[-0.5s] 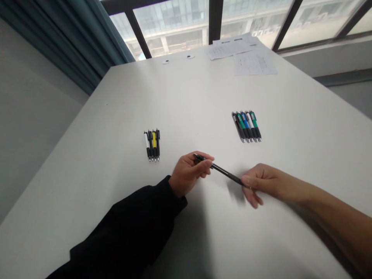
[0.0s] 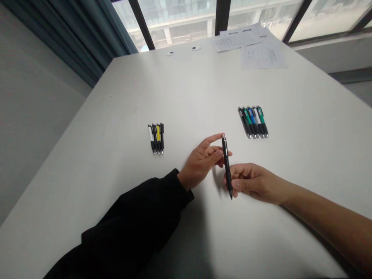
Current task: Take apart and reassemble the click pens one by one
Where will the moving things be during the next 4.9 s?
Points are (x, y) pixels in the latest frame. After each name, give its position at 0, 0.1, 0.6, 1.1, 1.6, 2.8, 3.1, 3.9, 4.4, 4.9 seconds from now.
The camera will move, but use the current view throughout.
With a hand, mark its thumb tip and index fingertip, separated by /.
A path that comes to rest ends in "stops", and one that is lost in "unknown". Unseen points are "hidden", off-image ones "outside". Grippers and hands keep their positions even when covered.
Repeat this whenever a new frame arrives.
black click pen: (227, 166) (227, 166) (229, 173) (227, 170) (221, 159) (240, 120) (240, 120) (240, 124) stops
left hand: (224, 152)/(223, 136) (225, 154)/(223, 133) (227, 157)/(225, 142) (225, 156)/(221, 141) (218, 148)/(210, 135) (218, 147)/(212, 145) (218, 147)/(213, 145) (216, 152)/(212, 149) (167, 145)/(163, 143) (171, 147)/(173, 145)
right hand: (232, 186)/(230, 187) (231, 186)/(230, 187) (232, 190)/(229, 190) (232, 186)/(232, 188) (228, 187)/(237, 194) (242, 138)/(246, 145) (243, 138)/(248, 146) (235, 154)/(241, 161) (230, 156)/(240, 165) (229, 157)/(240, 164)

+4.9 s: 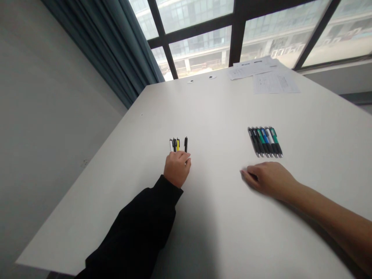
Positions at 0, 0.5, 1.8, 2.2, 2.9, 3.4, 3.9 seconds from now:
black click pen: (186, 149) (225, 169) (238, 168) (236, 167) (238, 169) stops
left hand: (189, 159)/(190, 157) (215, 175)/(215, 174) (217, 177)/(216, 172) (216, 173)/(213, 170) (213, 169)/(213, 174) (212, 169)/(212, 175) (212, 169)/(211, 181)
right hand: (243, 172)/(254, 181) (251, 170)/(248, 161) (267, 174)/(262, 170) (266, 173)/(261, 170) (266, 173)/(268, 183) (265, 172)/(270, 183) (264, 172)/(272, 185)

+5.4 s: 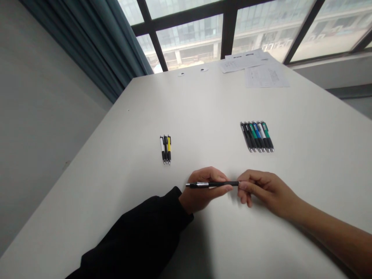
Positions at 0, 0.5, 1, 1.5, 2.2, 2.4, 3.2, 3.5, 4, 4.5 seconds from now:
black click pen: (214, 184) (225, 174) (229, 180) (225, 181) (227, 179) (227, 180) (228, 183) (226, 185) (229, 185) (222, 186)
left hand: (232, 190)/(222, 187) (218, 173)/(207, 156) (228, 182)/(221, 182) (229, 187)/(219, 186) (226, 183)/(224, 181) (226, 183)/(225, 181) (229, 187)/(224, 185) (232, 191)/(218, 189) (232, 191)/(221, 188) (230, 188)/(216, 190)
right hand: (240, 182)/(240, 192) (246, 176)/(251, 188) (238, 180)/(243, 193) (238, 181)/(237, 186) (238, 183)/(236, 180) (238, 182)/(237, 184) (238, 185)/(238, 187) (237, 189)/(237, 190) (239, 188)/(239, 189) (241, 179)/(235, 178)

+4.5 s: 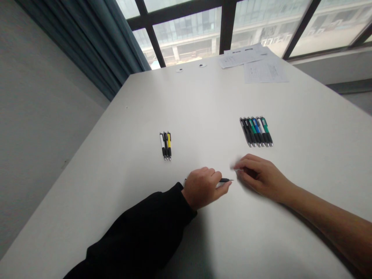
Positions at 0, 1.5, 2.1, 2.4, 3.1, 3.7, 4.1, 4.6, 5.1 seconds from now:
black click pen: (222, 180) (204, 180) (205, 180) (205, 180) (205, 180) (204, 180) (201, 178) (202, 179) (208, 176)
thin pen ink refill: (231, 180) (230, 181) (230, 181) (231, 181) (232, 181) (234, 180) (239, 169) stops
left hand: (230, 182)/(216, 184) (221, 181)/(218, 186) (221, 181)/(217, 186) (222, 182)/(218, 186) (224, 182)/(219, 186) (229, 184)/(217, 184) (224, 178)/(213, 181) (227, 183)/(216, 184) (227, 183)/(232, 171)
right hand: (240, 173)/(234, 172) (243, 171)/(242, 172) (242, 168)/(242, 169) (242, 168)/(242, 169) (240, 182)/(239, 181) (249, 180)/(250, 185) (256, 172)/(254, 172) stops

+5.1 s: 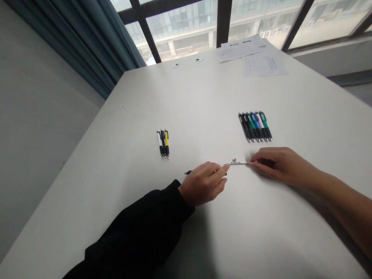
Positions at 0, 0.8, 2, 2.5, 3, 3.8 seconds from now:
black click pen: (206, 174) (236, 178) (234, 166) (233, 165) (233, 165) (229, 160)
left hand: (225, 180)/(230, 168) (231, 189)/(234, 181) (214, 169)/(209, 167) (212, 169)/(208, 167) (213, 170)/(215, 165) (216, 164)/(219, 165)
right hand: (252, 166)/(253, 167) (244, 179)/(247, 183) (256, 170)/(266, 171) (256, 170)/(265, 171) (255, 173)/(266, 174) (250, 168)/(250, 169)

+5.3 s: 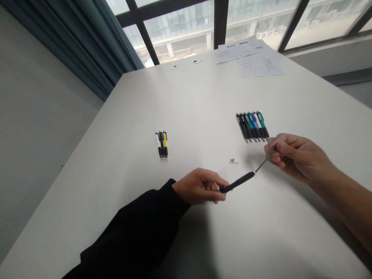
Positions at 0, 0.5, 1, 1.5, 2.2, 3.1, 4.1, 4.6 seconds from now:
black click pen: (234, 185) (234, 184) (232, 180) stops
small metal pen spring: (234, 163) (234, 163) (234, 163) (234, 163) (234, 163) (234, 163) (260, 160) hidden
thin pen ink refill: (266, 160) (271, 154) (262, 158) (255, 163) (258, 170) hidden (254, 165) (256, 168)
left hand: (227, 202)/(231, 193) (228, 202)/(231, 192) (227, 198)/(229, 188) (228, 197)/(229, 186) stops
right hand: (277, 144)/(276, 151) (280, 139)/(278, 147) (273, 146)/(273, 151) (254, 168)/(253, 168) (256, 175)/(251, 166) (253, 172)/(256, 174) (264, 162)/(266, 164) (266, 167)/(268, 168)

